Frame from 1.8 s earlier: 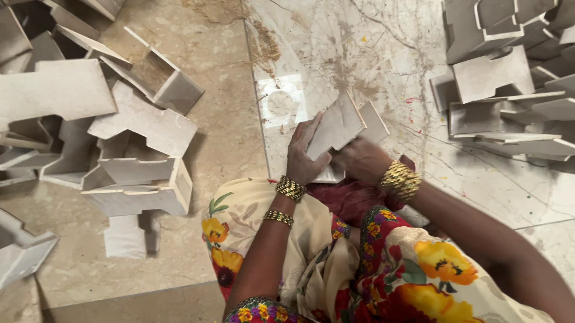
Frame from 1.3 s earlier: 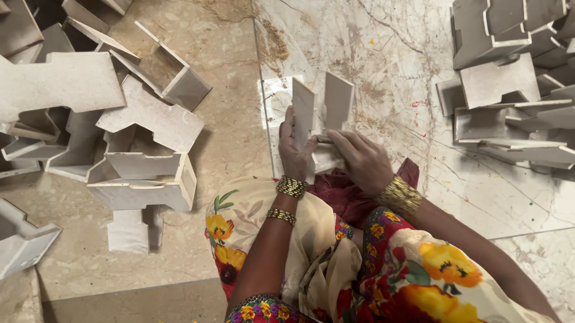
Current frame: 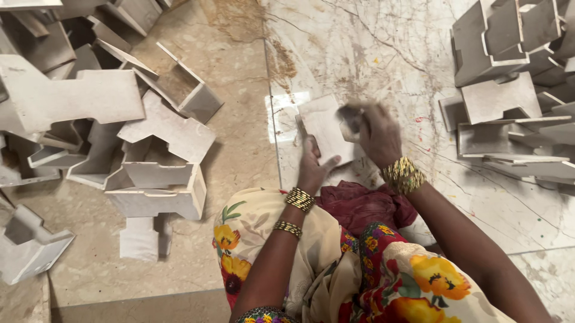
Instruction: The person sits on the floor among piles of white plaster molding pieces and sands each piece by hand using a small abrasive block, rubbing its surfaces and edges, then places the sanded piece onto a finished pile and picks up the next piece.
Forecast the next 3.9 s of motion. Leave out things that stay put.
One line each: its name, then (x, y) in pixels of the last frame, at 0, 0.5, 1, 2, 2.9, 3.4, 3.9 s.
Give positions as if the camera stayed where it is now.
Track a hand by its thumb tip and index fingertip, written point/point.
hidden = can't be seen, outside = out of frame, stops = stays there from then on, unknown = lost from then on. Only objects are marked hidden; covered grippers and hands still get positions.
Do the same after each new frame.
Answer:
dark abrasive sanding block: (349, 117) (339, 147) (377, 92) (372, 90) (346, 152) (352, 171) (360, 124)
white U-shaped plaster molding piece: (325, 131) (330, 130) (351, 136) (353, 134) (332, 128) (334, 130) (333, 134)
left hand: (338, 153)/(316, 137) (349, 169)/(321, 135) (357, 178)/(345, 155) (355, 176)/(341, 147) (347, 167)/(328, 140) (346, 165)/(331, 136) (327, 153)/(322, 136)
right hand: (355, 124)/(352, 119) (344, 138)/(339, 135) (359, 113)/(357, 108) (366, 108)/(361, 106) (350, 143)/(344, 136) (354, 165)/(349, 153) (368, 130)/(362, 122)

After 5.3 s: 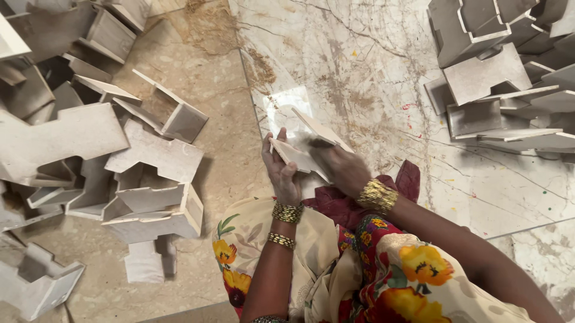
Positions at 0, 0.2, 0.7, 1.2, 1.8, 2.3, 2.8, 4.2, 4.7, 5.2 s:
dark abrasive sanding block: (319, 144) (304, 144) (336, 180) (381, 105) (387, 108) (369, 113) (400, 108) (334, 108) (325, 134) (318, 153)
white U-shaped plaster molding piece: (307, 144) (316, 150) (316, 142) (328, 129) (308, 120) (101, 198) (134, 194) stops
white U-shaped plaster molding piece: (491, 118) (491, 118) (491, 118) (491, 118) (491, 118) (491, 118) (491, 118) (329, 158) (335, 137) (344, 134)
left hand: (298, 165)/(271, 134) (293, 165)/(278, 131) (281, 151)/(271, 131) (292, 151)/(292, 151) (298, 149)/(297, 142) (132, 215)/(120, 218) (248, 145)/(197, 145) (311, 155)/(307, 132) (300, 158)/(298, 133) (299, 155)/(305, 131)
right hand: (319, 166)/(317, 150) (309, 168)/(304, 145) (353, 174)/(333, 168) (385, 109)/(384, 101) (386, 111)/(390, 103) (369, 117)/(372, 107) (403, 116)/(419, 88) (343, 140)/(332, 128) (334, 153)/(334, 136) (320, 164)/(315, 148)

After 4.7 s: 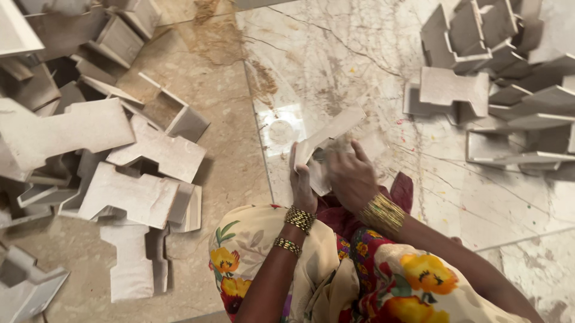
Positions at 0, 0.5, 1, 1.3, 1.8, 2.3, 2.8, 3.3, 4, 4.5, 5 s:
dark abrasive sanding block: (324, 144) (316, 164) (320, 161) (362, 133) (371, 141) (345, 141) (336, 146) (328, 145) (342, 180) (382, 126) (358, 138)
white U-shaped plaster molding piece: (334, 148) (342, 146) (340, 151) (316, 147) (331, 147) (334, 148) (338, 149) (340, 150) (351, 149) (321, 145) (329, 150)
left hand: (299, 167)/(297, 145) (298, 165)/(304, 143) (289, 162)/(296, 145) (306, 161)/(282, 161) (320, 171)/(313, 161) (327, 179)/(308, 162) (332, 182)/(315, 172) (335, 183)/(320, 172) (336, 180)/(323, 166) (307, 159)/(285, 149) (328, 169)/(298, 151)
right hand: (333, 163)/(333, 147) (318, 174)/(314, 159) (342, 165)/(336, 155) (369, 146)/(372, 134) (372, 142)/(377, 128) (349, 140)/(351, 126) (340, 137)/(333, 133) (337, 135)/(332, 128) (358, 174)/(352, 165) (384, 123)/(378, 123) (363, 135)/(364, 133)

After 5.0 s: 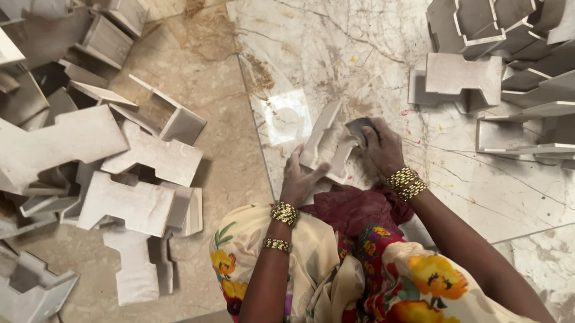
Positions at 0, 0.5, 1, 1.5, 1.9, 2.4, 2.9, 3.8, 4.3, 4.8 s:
dark abrasive sanding block: (360, 130) (352, 126) (333, 141) (319, 152) (326, 138) (334, 154) (366, 113) (340, 133) (311, 153) (322, 145)
white U-shaped plaster molding piece: (331, 144) (337, 140) (338, 141) (338, 137) (336, 137) (334, 133) (342, 144) (349, 138) (341, 136) (337, 133)
left hand: (329, 164)/(298, 145) (348, 180)/(299, 135) (351, 178)/(298, 140) (350, 177)/(297, 140) (348, 176)/(299, 141) (340, 168)/(294, 139) (305, 154)/(320, 159) (316, 157)/(320, 150) (291, 160)/(309, 147) (291, 160)/(306, 138)
right hand: (366, 127)/(366, 125) (363, 128)/(364, 123) (333, 135)/(336, 129) (330, 136)/(327, 130) (337, 123)/(339, 112) (345, 144)/(344, 134) (376, 117)/(375, 112) (342, 146)/(339, 139) (319, 167)/(307, 155) (333, 157)/(321, 148)

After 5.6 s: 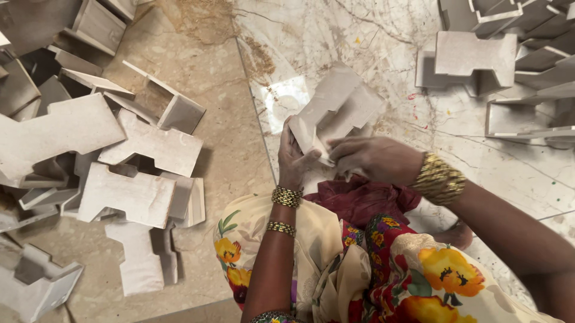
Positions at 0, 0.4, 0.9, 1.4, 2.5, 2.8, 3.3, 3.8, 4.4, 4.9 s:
dark abrasive sanding block: (331, 153) (384, 101) (406, 98) (359, 132) (360, 141) (360, 113) (357, 81) (307, 93) (372, 118) (384, 114)
white U-shaped plaster molding piece: (334, 112) (310, 115) (344, 118) (310, 120) (327, 130) (328, 129) (333, 127) (332, 133) (331, 124) (170, 48)
left hand: (320, 153)/(293, 118) (292, 142)/(309, 136) (327, 150)/(326, 147) (346, 149)/(333, 137) (340, 165)/(344, 153) (343, 163)/(346, 152) (351, 163)/(350, 152) (343, 165)/(348, 154) (350, 153)/(348, 144) (228, 73)/(211, 59)
right hand: (355, 157)/(341, 165) (392, 103)/(388, 91) (410, 101)/(413, 88) (365, 126)/(365, 117) (362, 137)/(359, 126) (366, 121)/(360, 116) (370, 92)/(354, 93) (320, 113)/(309, 105) (383, 119)/(363, 107) (391, 114)/(379, 104)

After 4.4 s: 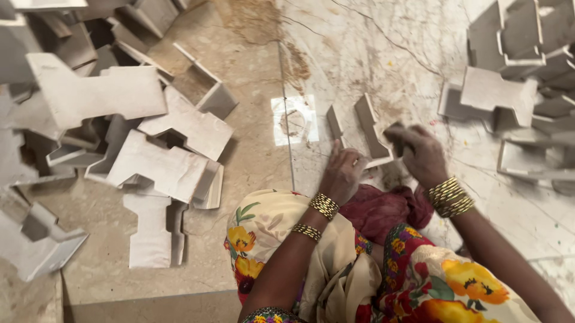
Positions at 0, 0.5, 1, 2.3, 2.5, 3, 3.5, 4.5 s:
dark abrasive sanding block: (395, 136) (406, 136) (473, 88) (374, 136) (383, 115) (393, 114) (414, 115) (393, 115)
white U-shaped plaster molding piece: (359, 135) (220, 41) (179, 23) stops
white U-shaped plaster molding piece: (493, 97) (493, 97) (496, 100) (357, 139) (361, 144) (359, 138) (360, 126) (382, 150)
left hand: (367, 168)/(366, 158) (263, 74)/(251, 58) (389, 161)/(383, 133) (345, 153)/(346, 150) (357, 164)/(350, 155) (355, 164)/(351, 146) (352, 166)/(361, 142) (359, 161)/(339, 140)
right hand: (406, 139)/(389, 125) (412, 137)/(403, 125) (450, 104)/(466, 79) (378, 140)/(376, 129) (379, 130)/(377, 120) (393, 120)/(392, 114) (418, 126)/(417, 115) (399, 126)/(392, 115)

